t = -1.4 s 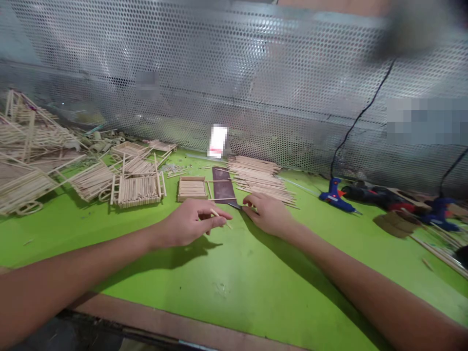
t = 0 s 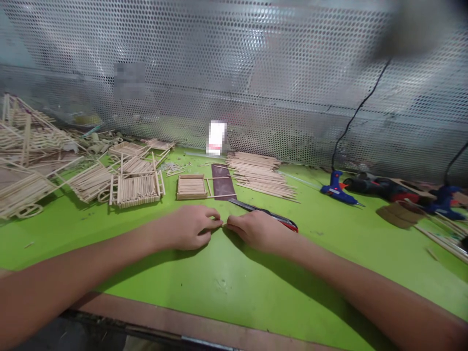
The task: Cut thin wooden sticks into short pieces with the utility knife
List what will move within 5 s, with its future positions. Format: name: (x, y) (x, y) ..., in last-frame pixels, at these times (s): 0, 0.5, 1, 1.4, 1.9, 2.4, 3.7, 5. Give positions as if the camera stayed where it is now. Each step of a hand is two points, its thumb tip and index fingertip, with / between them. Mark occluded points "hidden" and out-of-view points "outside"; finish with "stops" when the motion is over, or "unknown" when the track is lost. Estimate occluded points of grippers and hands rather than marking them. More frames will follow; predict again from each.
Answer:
left hand: (212, 231)/(223, 227) (220, 227)/(218, 229) (217, 221)/(220, 224) (218, 223)/(219, 224) (218, 225)/(218, 226) (215, 222)/(214, 223) (218, 223)/(217, 225) (221, 220)/(215, 225)

